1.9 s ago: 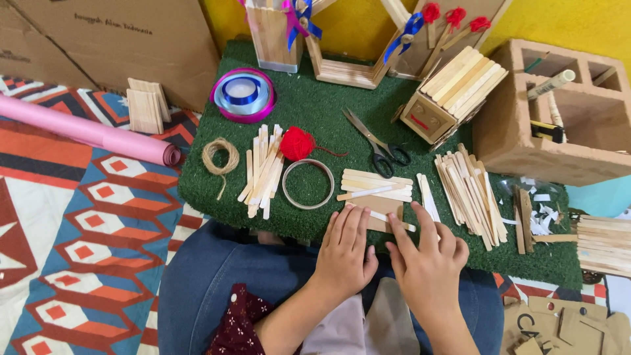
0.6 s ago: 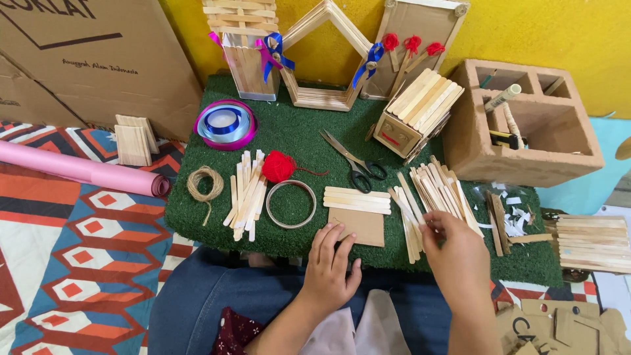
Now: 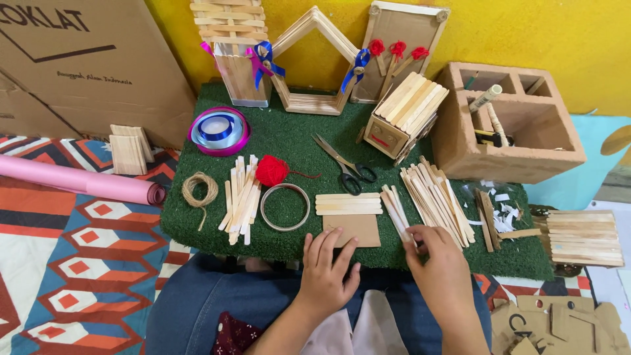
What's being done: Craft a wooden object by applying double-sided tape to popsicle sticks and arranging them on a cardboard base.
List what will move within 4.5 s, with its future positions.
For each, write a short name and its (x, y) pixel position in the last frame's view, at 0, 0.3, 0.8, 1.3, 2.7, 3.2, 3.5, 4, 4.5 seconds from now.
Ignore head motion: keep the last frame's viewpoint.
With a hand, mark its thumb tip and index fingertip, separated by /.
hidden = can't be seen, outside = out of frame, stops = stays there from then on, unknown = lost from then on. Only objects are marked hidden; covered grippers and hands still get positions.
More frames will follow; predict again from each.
taped popsicle stick: (399, 215) (408, 215) (362, 258) (349, 259) (356, 247) (359, 249) (367, 254) (369, 254) (340, 236)
left hand: (357, 264)/(357, 241) (357, 264)/(357, 243) (360, 274)/(358, 247) (342, 262)/(352, 253) (337, 276)/(351, 244) (346, 281)/(356, 245) (345, 280)/(361, 249) (344, 277)/(363, 250) (306, 248)/(330, 235)
right hand: (408, 244)/(407, 233) (423, 239)/(422, 231) (396, 274)/(391, 272) (362, 261)/(359, 258) (353, 264)/(352, 258) (357, 263)/(356, 261) (369, 262)/(366, 267) (370, 262)/(366, 266) (527, 219)/(524, 217)

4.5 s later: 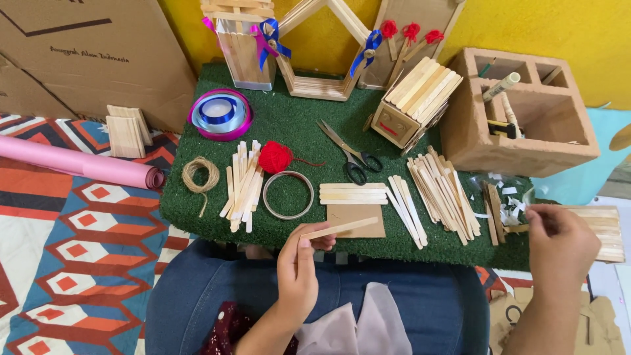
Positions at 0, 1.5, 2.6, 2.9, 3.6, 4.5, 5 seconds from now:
taped popsicle stick: (340, 228) (352, 212) (350, 208) (350, 209) (351, 209) (355, 197) (351, 210)
left hand: (305, 239)/(330, 226) (325, 236)/(327, 213) (326, 238)/(329, 216) (326, 238)/(330, 218) (328, 239)/(327, 218) (329, 240)/(329, 219) (329, 239)/(321, 209)
right hand: (534, 214)/(530, 212) (379, 216)/(376, 210) (386, 211)/(388, 208) (385, 214)/(399, 201) (383, 214)/(404, 200) (397, 208)/(388, 205) (391, 219)/(386, 216)

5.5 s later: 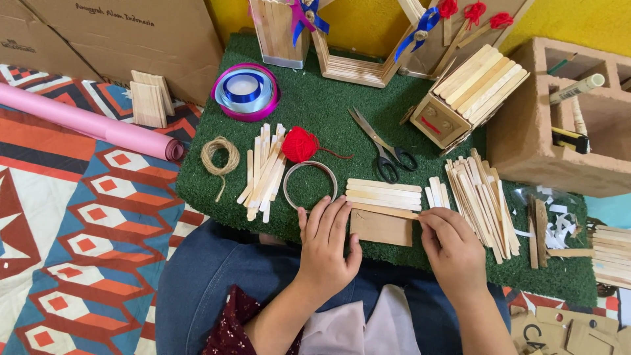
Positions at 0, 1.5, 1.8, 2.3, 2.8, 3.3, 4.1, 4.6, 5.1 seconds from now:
cardboard base with popsicle sticks attached: (383, 211) (383, 211) (383, 211) (383, 211) (383, 211) (383, 211) (383, 211) (373, 207) (366, 200)
taped popsicle stick: (384, 210) (382, 208) (383, 209) (382, 208) (377, 206) (377, 206) (377, 206) (370, 205) (366, 199)
left hand: (355, 235)/(351, 206) (355, 235)/(352, 210) (355, 237)/(357, 207) (355, 236)/(356, 205) (352, 236)/(356, 205) (349, 238)/(364, 210) (353, 237)/(358, 204) (351, 240)/(359, 201) (367, 238)/(345, 201)
right hand: (426, 223)/(422, 217) (421, 217)/(421, 212) (421, 217)/(419, 214) (421, 216)/(414, 209) (452, 218)/(442, 204) (406, 233)/(391, 209) (382, 236)/(381, 204) (373, 233)/(373, 198) (391, 232)/(409, 207)

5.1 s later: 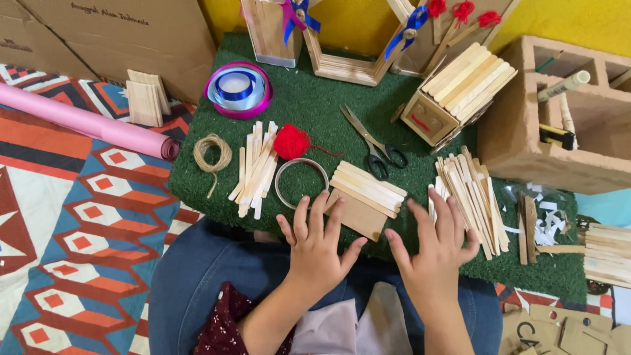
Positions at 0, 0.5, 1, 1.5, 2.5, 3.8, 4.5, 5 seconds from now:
cardboard base with popsicle sticks attached: (363, 199) (381, 209) (361, 248) (354, 258) (395, 228) stops
taped popsicle stick: (363, 198) (381, 210) (359, 250) (353, 258) (395, 226) stops
taped popsicle stick: hidden hidden hidden (445, 228) (443, 221) (377, 264) stops
left hand: (364, 238)/(342, 200) (363, 246)/(339, 217) (353, 247)/(353, 232) (343, 238)/(346, 232) (361, 243)/(363, 235) (373, 262)/(384, 261) stops
right hand: (389, 231)/(406, 207) (401, 223)/(422, 210) (368, 252)/(381, 232) (366, 251)/(372, 240) (433, 251)/(444, 248) (396, 272)/(395, 268) (399, 267)/(396, 262) (389, 272)/(389, 260)

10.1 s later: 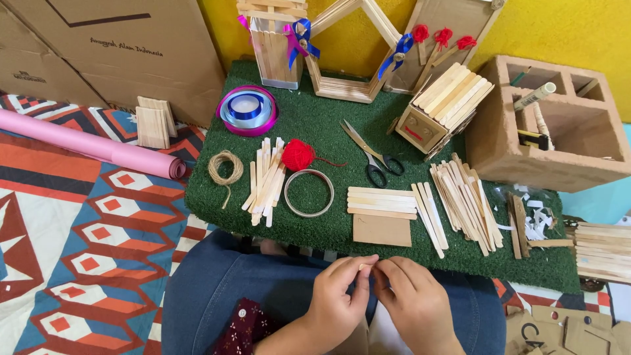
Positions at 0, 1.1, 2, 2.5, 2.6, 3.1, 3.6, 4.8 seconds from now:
taped popsicle stick: (373, 266) (384, 257) (391, 257) (392, 258) (392, 258) (391, 256) (387, 266) (399, 264)
left hand: (367, 269)/(376, 259) (369, 272)/(379, 256) (370, 269)/(383, 255) (374, 274)/(379, 271) (374, 276)/(378, 273) (373, 276)/(377, 274) (374, 273)/(380, 270) (377, 280)/(381, 280)
right hand: (377, 271)/(380, 265) (380, 269)/(381, 264) (386, 267)/(387, 261) (384, 271)/(388, 266) (383, 271)/(388, 266) (383, 270)/(386, 265) (404, 265)/(399, 267) (406, 274)/(404, 276)

